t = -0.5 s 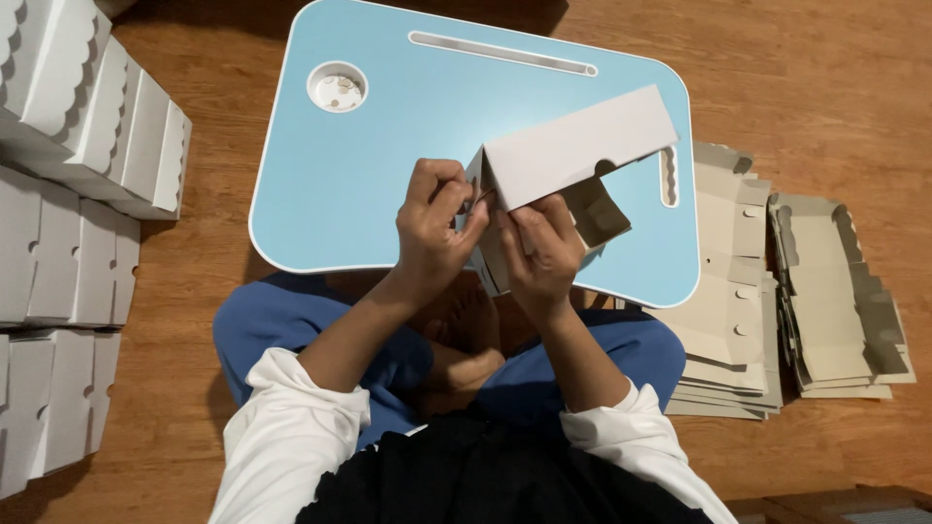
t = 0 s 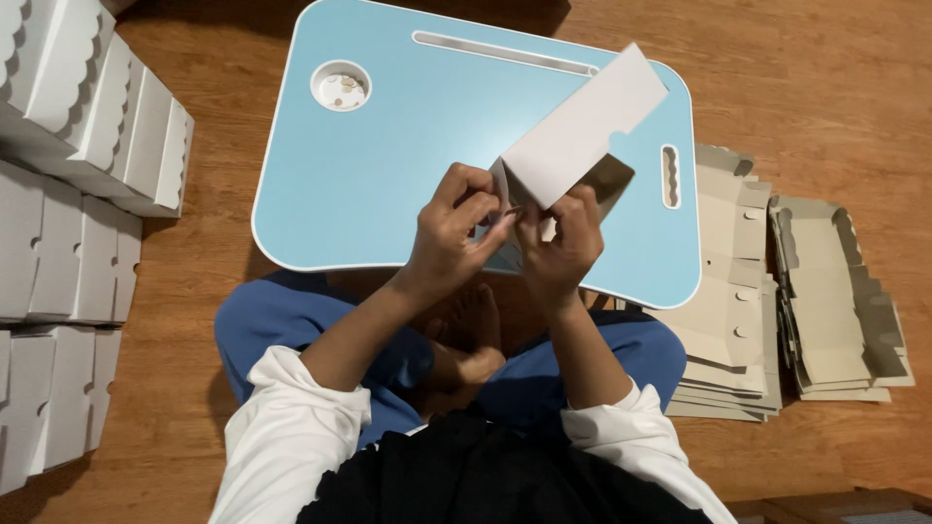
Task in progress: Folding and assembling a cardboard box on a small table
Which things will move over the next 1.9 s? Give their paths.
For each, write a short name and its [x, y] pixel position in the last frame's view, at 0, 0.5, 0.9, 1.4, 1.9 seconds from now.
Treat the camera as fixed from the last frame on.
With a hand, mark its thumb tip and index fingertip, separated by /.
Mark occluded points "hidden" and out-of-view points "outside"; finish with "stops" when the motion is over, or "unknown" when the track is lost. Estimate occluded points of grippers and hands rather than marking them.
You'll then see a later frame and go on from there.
left hand: [515, 208]/[498, 215] [489, 193]/[478, 207] [490, 190]/[482, 202] [488, 195]/[483, 195] [488, 195]/[483, 194]
right hand: [532, 193]/[539, 203] [508, 205]/[509, 205] [519, 201]/[521, 191] stops

